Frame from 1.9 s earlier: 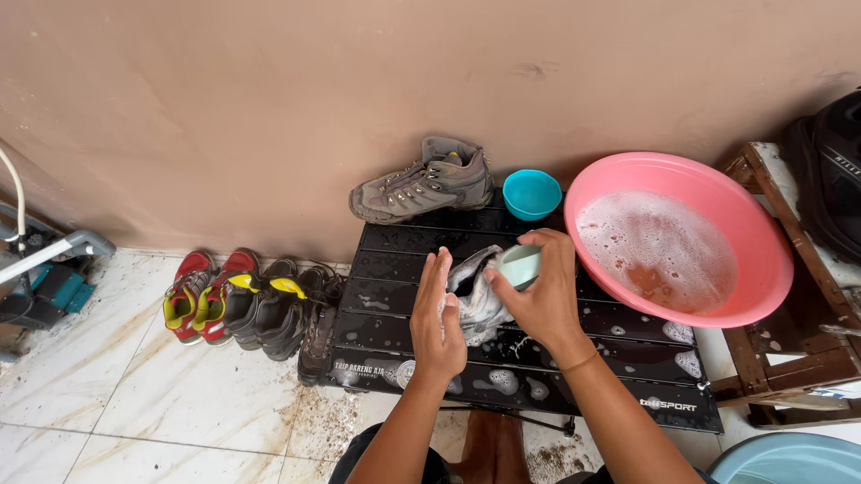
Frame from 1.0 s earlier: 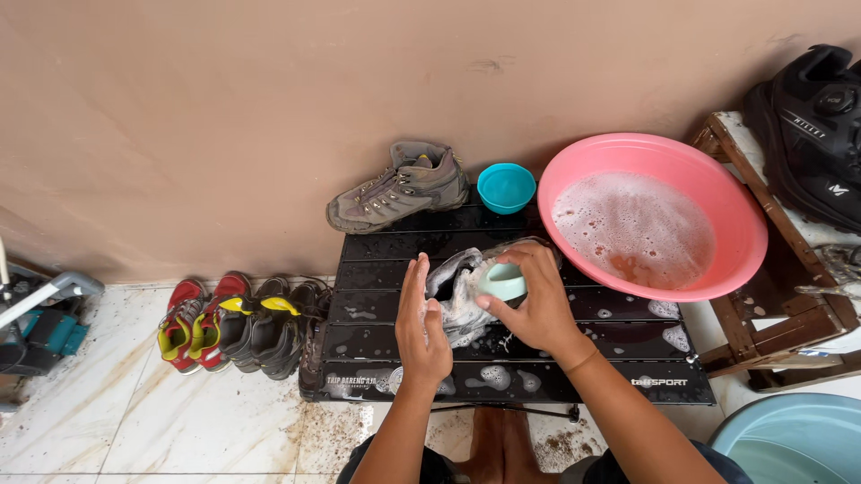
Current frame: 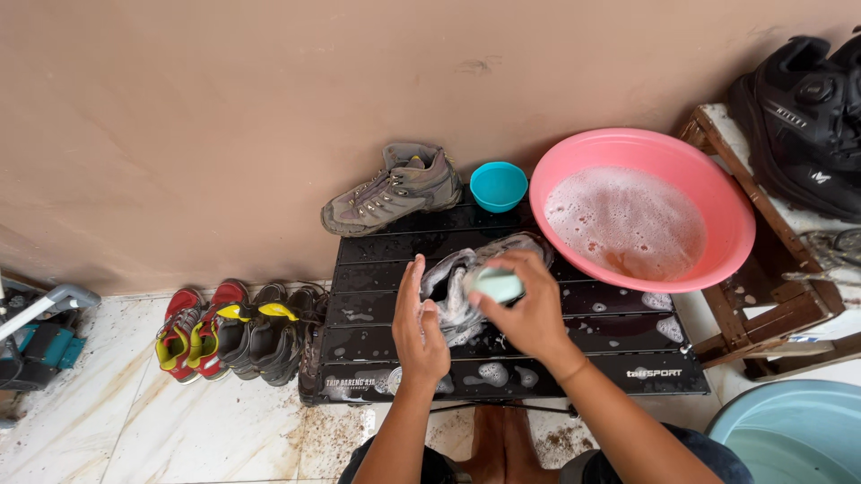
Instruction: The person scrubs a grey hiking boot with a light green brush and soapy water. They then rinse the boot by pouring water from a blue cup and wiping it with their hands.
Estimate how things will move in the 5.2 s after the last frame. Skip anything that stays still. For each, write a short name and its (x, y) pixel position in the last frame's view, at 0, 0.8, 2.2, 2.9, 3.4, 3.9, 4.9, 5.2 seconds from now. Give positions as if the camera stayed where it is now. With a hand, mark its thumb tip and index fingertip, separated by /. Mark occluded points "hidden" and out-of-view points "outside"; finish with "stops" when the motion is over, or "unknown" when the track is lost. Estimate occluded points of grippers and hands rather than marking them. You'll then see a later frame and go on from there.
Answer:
soapy grey hiking boot: (471, 278) (471, 278) (477, 290) (471, 294) (468, 292) (472, 294) stops
light green scrub brush: (496, 285) (493, 295) (514, 271) (501, 304) (502, 308) (497, 318) (524, 294) (512, 310)
left hand: (422, 301)/(419, 261) (418, 299)/(419, 261) (423, 299)/(420, 261) (440, 299)/(403, 256) (463, 330)/(402, 256) (464, 337)/(414, 261) (469, 320)/(421, 260) (465, 319)/(420, 260)
right hand: (473, 293)/(488, 266) (466, 305)/(478, 275) (494, 275)/(515, 251) (479, 314)/(489, 286) (486, 320)/(495, 291) (472, 329)/(483, 301) (503, 299)/(524, 276) (492, 317)/(504, 292)

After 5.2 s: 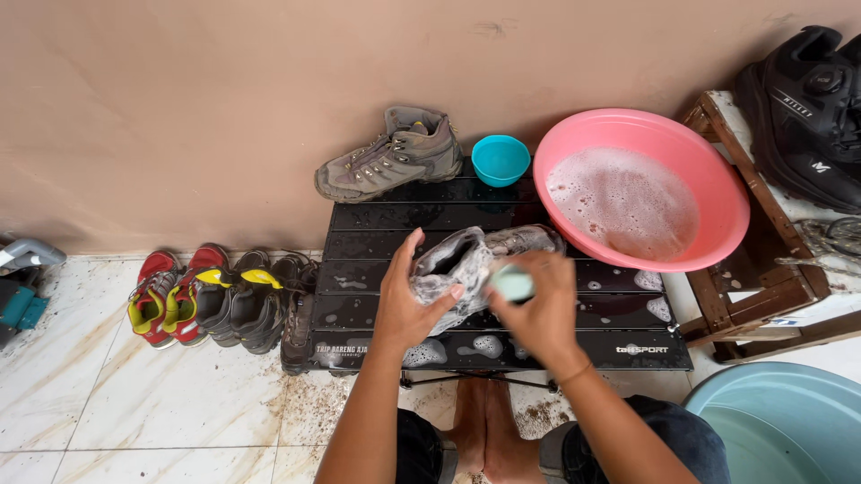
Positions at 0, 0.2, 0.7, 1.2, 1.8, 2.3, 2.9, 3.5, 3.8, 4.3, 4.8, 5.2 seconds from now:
light green scrub brush: (510, 284) (523, 275) (515, 290) (491, 312) (499, 308) (529, 278) (505, 292) (522, 272) (516, 277) (511, 276) (487, 302) (507, 283)
left hand: (463, 290)/(419, 229) (462, 292)/(417, 229) (461, 284)/(418, 228) (464, 285)/(415, 228) (447, 271)/(431, 233) (459, 284)/(431, 239) (448, 274)/(429, 238) (447, 267)/(424, 233) (444, 267)/(421, 231) (437, 273)/(418, 234) (435, 270)/(417, 230) (440, 269)/(400, 224)
right hand: (489, 290)/(503, 266) (505, 277)/(523, 255) (491, 295)/(508, 273) (469, 324)/(479, 296) (477, 314)/(490, 291) (508, 280)/(533, 265) (490, 297)/(505, 275) (500, 276)/(524, 261) (494, 282)/(515, 263) (483, 283)/(509, 257) (460, 315)/(474, 282) (479, 288)/(503, 265)

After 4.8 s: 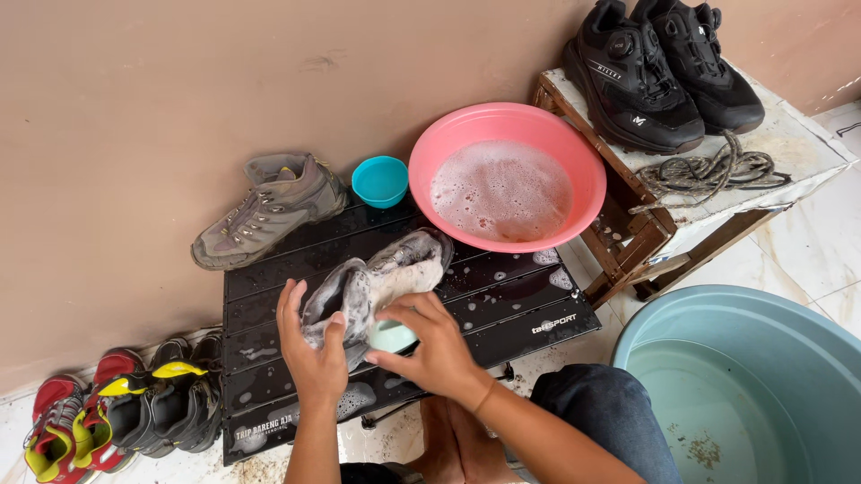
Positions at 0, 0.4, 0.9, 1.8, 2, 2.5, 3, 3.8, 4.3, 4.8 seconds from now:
soapy grey hiking boot: (375, 289) (374, 293) (373, 293) (366, 292) (360, 293) (365, 296) (372, 293) (360, 307) (355, 310) (352, 310)
light green scrub brush: (391, 335) (409, 309) (393, 347) (390, 329) (397, 297) (399, 279) (448, 292) (438, 292) (395, 339) (381, 353)
left hand: (335, 318)/(305, 283) (340, 315)/(284, 283) (336, 316)/(285, 280) (332, 317)/(281, 280) (336, 319)/(284, 282) (342, 321)/(288, 281) (378, 349)/(286, 281) (343, 344)/(256, 305) (351, 347)/(255, 303) (344, 344)/(262, 297)
right hand: (367, 358)/(375, 318) (383, 322)/(400, 292) (369, 366)/(375, 331) (367, 347)/(373, 314) (376, 309)/(386, 286) (382, 290)/(389, 269) (429, 307)/(437, 277) (415, 302)/(430, 275) (375, 356)/(374, 335) (365, 368)/(364, 347)

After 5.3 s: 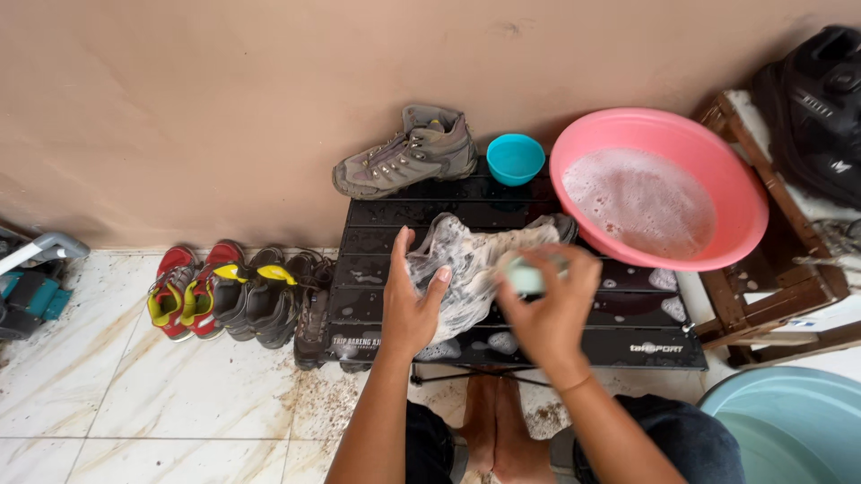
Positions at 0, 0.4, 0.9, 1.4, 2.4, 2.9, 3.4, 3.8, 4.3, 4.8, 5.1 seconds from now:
light green scrub brush: (526, 274) (473, 309) (486, 293) (506, 253) (471, 333) (521, 299) (559, 246) (518, 292) (538, 267) (503, 277) (553, 228)
left hand: (447, 266)/(402, 228) (440, 266)/(398, 230) (436, 265)/(396, 229) (427, 261)/(397, 227) (427, 261)/(392, 229) (452, 273)/(395, 228) (453, 272)/(395, 230) (454, 270)/(394, 229) (456, 274)/(395, 230) (438, 263)/(385, 235) (450, 268)/(399, 236)
right hand: (504, 279)/(523, 262) (445, 320)/(452, 302) (465, 298)/(472, 280) (488, 260)/(500, 235) (448, 346)/(454, 327) (495, 305)/(507, 280) (541, 247)/(558, 230) (499, 300)/(507, 283) (519, 273)/(536, 256) (489, 284)/(499, 264) (534, 232)/(551, 210)

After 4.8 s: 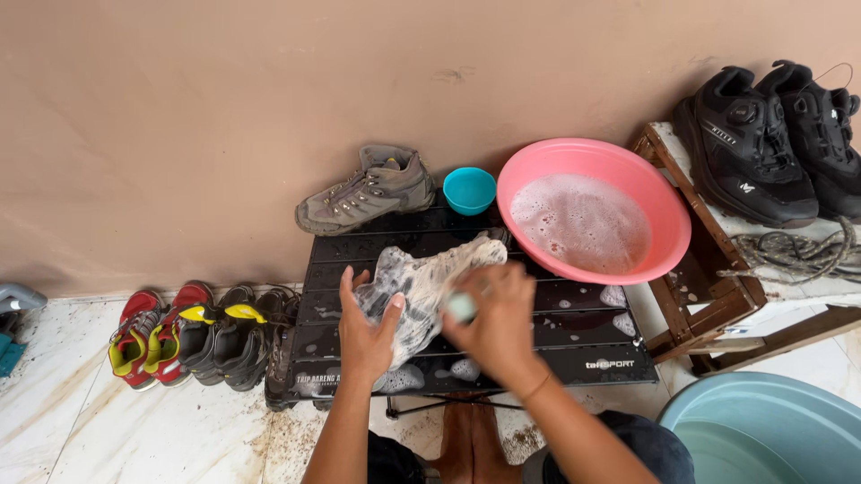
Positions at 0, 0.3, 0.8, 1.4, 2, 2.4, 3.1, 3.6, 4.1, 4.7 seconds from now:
soapy grey hiking boot: (430, 285) (433, 278) (425, 305) (424, 312) (425, 314) (426, 316) (434, 304) (434, 304) (443, 306) (442, 299)
light green scrub brush: (460, 305) (505, 255) (529, 282) (550, 301) (526, 311) (502, 326) (489, 330) (503, 327) (516, 320) (492, 345)
left hand: (397, 295)/(346, 270) (408, 300)/(359, 270) (388, 325)/(330, 259) (381, 311)/(333, 270) (403, 321)/(331, 264) (410, 302)/(333, 267) (397, 287)/(351, 269) (406, 291)/(368, 256) (425, 300)/(377, 259) (418, 292)/(389, 274)
right hand: (447, 313)/(455, 293) (487, 260)/(501, 239) (521, 283)/(522, 257) (563, 292)/(550, 278) (513, 310)/(525, 290) (482, 330)/(493, 312) (472, 344)/(475, 324) (489, 331)/(503, 305) (500, 329)/(520, 304) (472, 355)/(484, 329)

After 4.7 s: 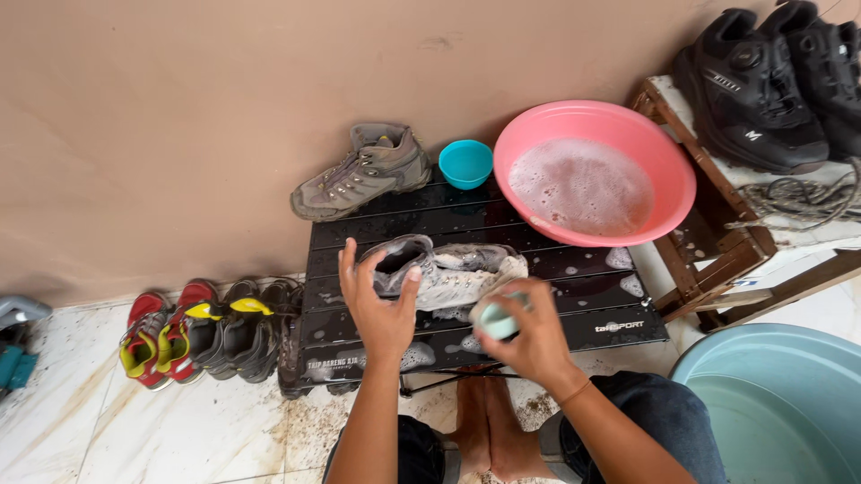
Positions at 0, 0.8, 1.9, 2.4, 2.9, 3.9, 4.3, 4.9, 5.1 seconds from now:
soapy grey hiking boot: (443, 274) (446, 269) (439, 262) (451, 262) stops
light green scrub brush: (496, 317) (486, 304) (406, 269) (423, 264) (425, 248) (448, 235) (452, 242) (453, 227) (458, 228)
left hand: (418, 270)/(387, 254) (439, 320)/(368, 251) (467, 312)/(372, 251) (461, 318)/(381, 254) (460, 315)/(384, 250) (460, 312)/(384, 250) (458, 312)/(381, 249) (462, 306)/(386, 243) (461, 307)/(388, 243)
right hand: (478, 328)/(488, 302) (470, 317)/(490, 278) (400, 297)/(403, 263) (417, 287)/(426, 276) (417, 276)/(432, 270) (429, 218)/(460, 211) (449, 225)/(467, 229) (443, 219)/(479, 221) (448, 226)/(489, 205)

